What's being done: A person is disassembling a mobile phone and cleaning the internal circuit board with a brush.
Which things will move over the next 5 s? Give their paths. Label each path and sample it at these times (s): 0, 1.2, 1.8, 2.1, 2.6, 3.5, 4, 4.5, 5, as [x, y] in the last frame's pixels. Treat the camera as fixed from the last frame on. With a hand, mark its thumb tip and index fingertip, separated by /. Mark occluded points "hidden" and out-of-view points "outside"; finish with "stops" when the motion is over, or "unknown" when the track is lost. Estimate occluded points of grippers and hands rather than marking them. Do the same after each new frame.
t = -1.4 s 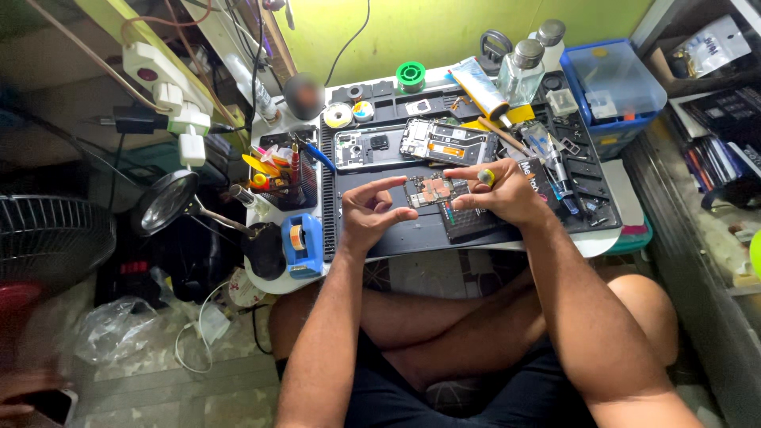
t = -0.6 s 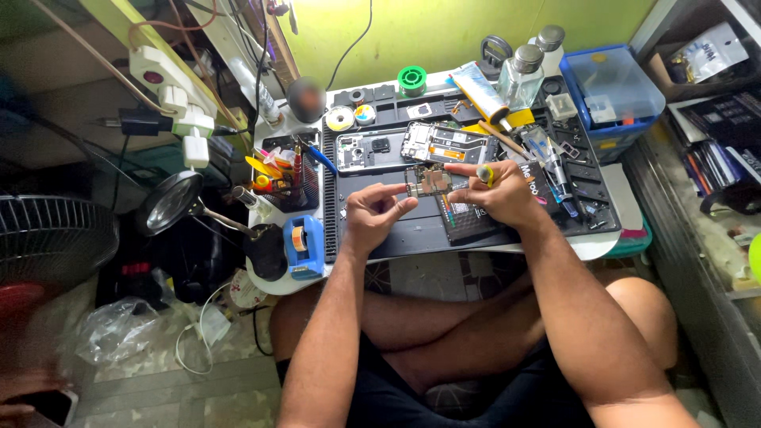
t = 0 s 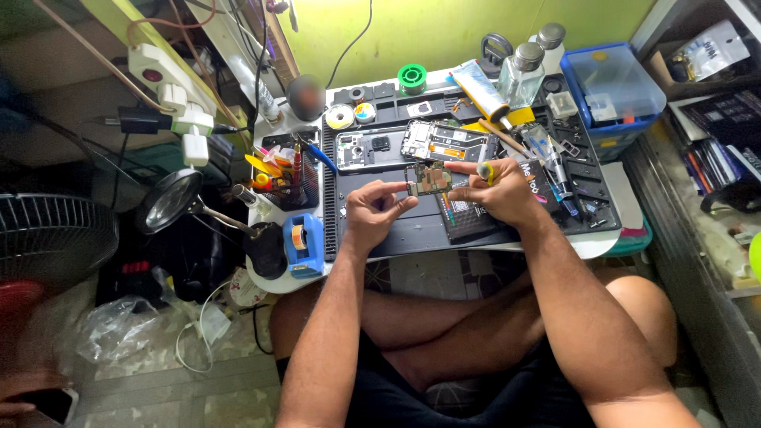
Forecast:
left hand: [417, 201]/[409, 185] [416, 201]/[408, 185] [416, 201]/[408, 186] [417, 202]/[409, 185] [416, 201]/[408, 184] [422, 206]/[400, 164] stops

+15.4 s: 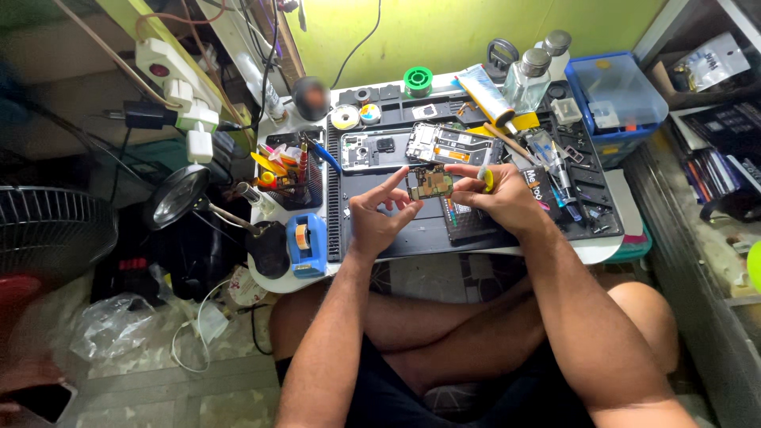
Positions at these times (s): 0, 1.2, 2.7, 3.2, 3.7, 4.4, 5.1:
small phone circuit board: [429, 183] [432, 179] [413, 186] [408, 187] [414, 199] [466, 192] hidden
yellow toothbrush: [487, 178] [489, 172] [474, 177] [542, 142] [534, 150] [527, 140] [557, 140]
left hand: [420, 205]/[405, 166] [426, 200]/[409, 164] [414, 211]/[409, 150] [401, 199]/[417, 155] [412, 193]/[435, 174] [482, 194]/[481, 183] [486, 191]/[482, 192]
right hand: [451, 200]/[447, 167] [452, 190]/[448, 171] [451, 203]/[459, 193] [505, 158]/[502, 134] [547, 161]/[524, 150] [519, 153]/[500, 156] [557, 148]/[538, 146]

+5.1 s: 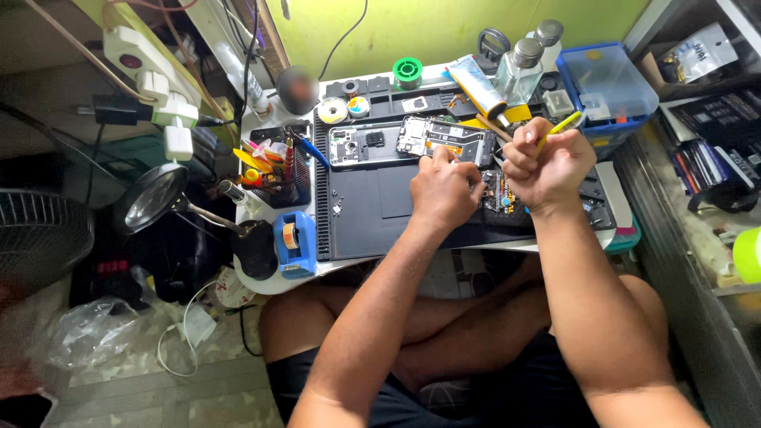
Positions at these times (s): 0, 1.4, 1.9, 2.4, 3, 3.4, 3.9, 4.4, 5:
small phone circuit board: hidden [393, 187] [397, 189] [397, 192] [401, 201] [402, 203] [398, 201] [383, 196] [381, 195]
yellow toothbrush: [553, 131] [439, 185] [419, 208] [419, 206] [433, 194] [436, 192] [444, 186] [443, 184] [443, 196]
left hand: [480, 184]/[475, 186] [380, 171]/[399, 156] [378, 173]/[397, 174] [378, 174]/[396, 176] [373, 171]/[407, 176] [379, 172]/[412, 177] [366, 175]/[398, 180] [347, 180]/[376, 179] [343, 179]/[374, 178]
right hand: [553, 140]/[534, 138] [426, 181]/[421, 172] [404, 213]/[401, 202] [406, 210]/[401, 202] [405, 197]/[406, 183] [405, 199]/[410, 189] [420, 190]/[421, 180] [423, 212]/[433, 162] [434, 242]/[428, 180]

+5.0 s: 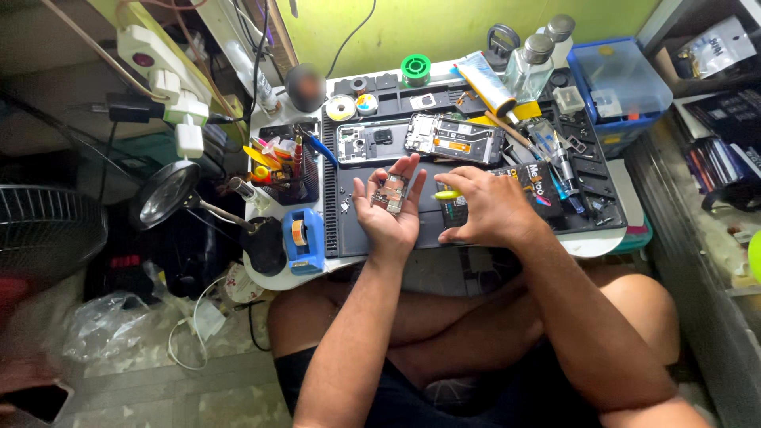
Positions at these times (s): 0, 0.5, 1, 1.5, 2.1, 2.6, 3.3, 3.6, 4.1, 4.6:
small phone circuit board: [390, 194] [392, 192] [391, 189] [368, 177] [375, 175] [380, 176] [383, 178] [403, 179] [429, 175] [419, 162]
yellow toothbrush: [452, 195] [457, 194] [446, 195] [419, 208] [500, 164] [507, 153] [444, 187] [472, 179] [490, 166] [469, 148]
black printed battery box: [501, 199] [509, 199] [490, 203] [462, 209] [441, 211] stops
left hand: [352, 178]/[383, 177] [353, 177]/[384, 176] [351, 175]/[385, 171] [330, 161]/[364, 157] [340, 156]/[370, 155] [348, 155]/[373, 157] [352, 159]/[380, 159] [377, 165]/[397, 162] [407, 160]/[434, 143] [408, 171]/[400, 144]
right hand: [443, 241]/[438, 179] [451, 241]/[443, 179] [432, 240]/[431, 179] [415, 247]/[404, 190] [510, 175]/[496, 173] [477, 149]/[468, 151] [453, 186]/[435, 185] [446, 188]/[434, 166] [448, 170]/[441, 172] [478, 157]/[471, 147]

